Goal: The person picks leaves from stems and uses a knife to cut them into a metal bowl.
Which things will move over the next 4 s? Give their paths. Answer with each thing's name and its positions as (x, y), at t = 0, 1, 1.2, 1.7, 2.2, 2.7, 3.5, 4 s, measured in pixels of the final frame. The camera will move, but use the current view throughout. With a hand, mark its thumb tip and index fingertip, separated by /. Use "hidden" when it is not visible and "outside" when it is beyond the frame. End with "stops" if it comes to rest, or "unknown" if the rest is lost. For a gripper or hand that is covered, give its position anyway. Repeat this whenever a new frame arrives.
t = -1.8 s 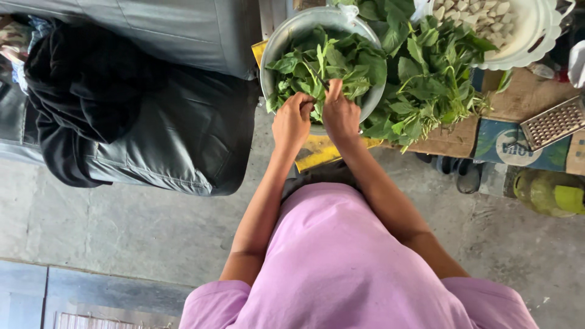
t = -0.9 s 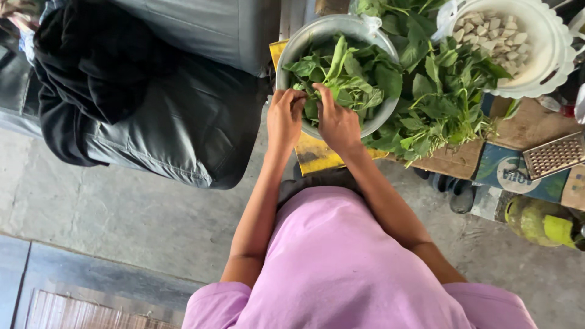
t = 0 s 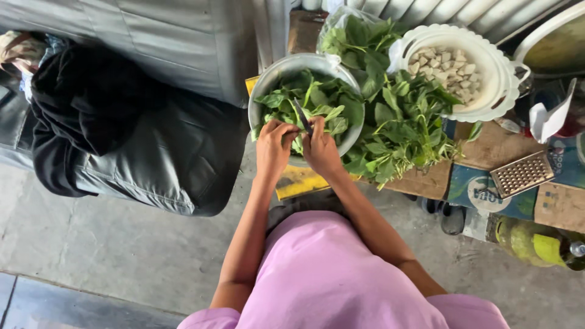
dark-handled kitchen knife: (304, 121) (306, 124) (317, 119) (378, 109) (335, 112) (335, 121) (482, 156) (448, 141)
small leafy green sprig: (303, 111) (293, 123) (296, 117) (310, 107) (272, 107) hidden hidden hidden
left hand: (295, 134)/(296, 129) (287, 137)/(285, 130) (289, 138)/(289, 132) (269, 121)/(267, 116) (268, 127)/(264, 124) (315, 137)/(314, 132) (383, 147)/(385, 138) (425, 162)/(431, 149)
right hand: (304, 134)/(310, 122) (298, 135)/(301, 131) (303, 129)/(303, 127) (364, 104)/(363, 100) (325, 120)/(329, 107) (325, 130)/(330, 129) (477, 144)/(479, 145) (440, 151)/(444, 147)

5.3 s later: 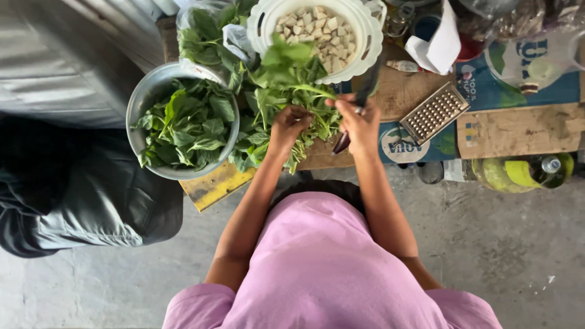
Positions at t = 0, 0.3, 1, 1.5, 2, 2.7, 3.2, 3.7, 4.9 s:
dark-handled kitchen knife: (359, 102) (398, 103) (411, 113) (357, 96) (255, 122) (173, 176) (192, 171) (240, 160) (195, 173)
long leafy green stem: (292, 71) (325, 65) (353, 39) (303, 102) (236, 154) (132, 170) (162, 163) (188, 156) (132, 113)
left hand: (308, 117)/(305, 110) (285, 117)/(278, 108) (290, 116)/(283, 112) (269, 111)/(266, 93) (229, 158)/(221, 145) (101, 159)/(108, 145) (156, 157)/(159, 144) (171, 140)/(176, 133) (101, 87)/(102, 77)
right hand: (339, 103)/(339, 101) (391, 90)/(393, 87) (407, 100)/(410, 98) (339, 105)/(336, 100) (240, 143)/(239, 137) (158, 187)/(161, 171) (175, 188)/(184, 173) (221, 171)/(228, 161) (182, 172)/(201, 168)

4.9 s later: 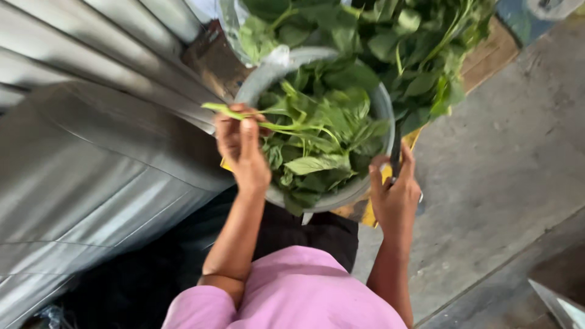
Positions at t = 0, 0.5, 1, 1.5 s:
dark-handled kitchen knife: (396, 157) (395, 183) (403, 205) (313, 165)
long leafy green stem: (297, 130) (227, 148) (238, 159) (263, 143)
left hand: (249, 121)/(241, 109) (174, 167)/(160, 162) (192, 164)/(177, 155) (235, 137)/(213, 127)
right hand: (376, 167)/(403, 146) (373, 180)/(382, 186) (390, 201)/(387, 195) (307, 174)/(311, 146)

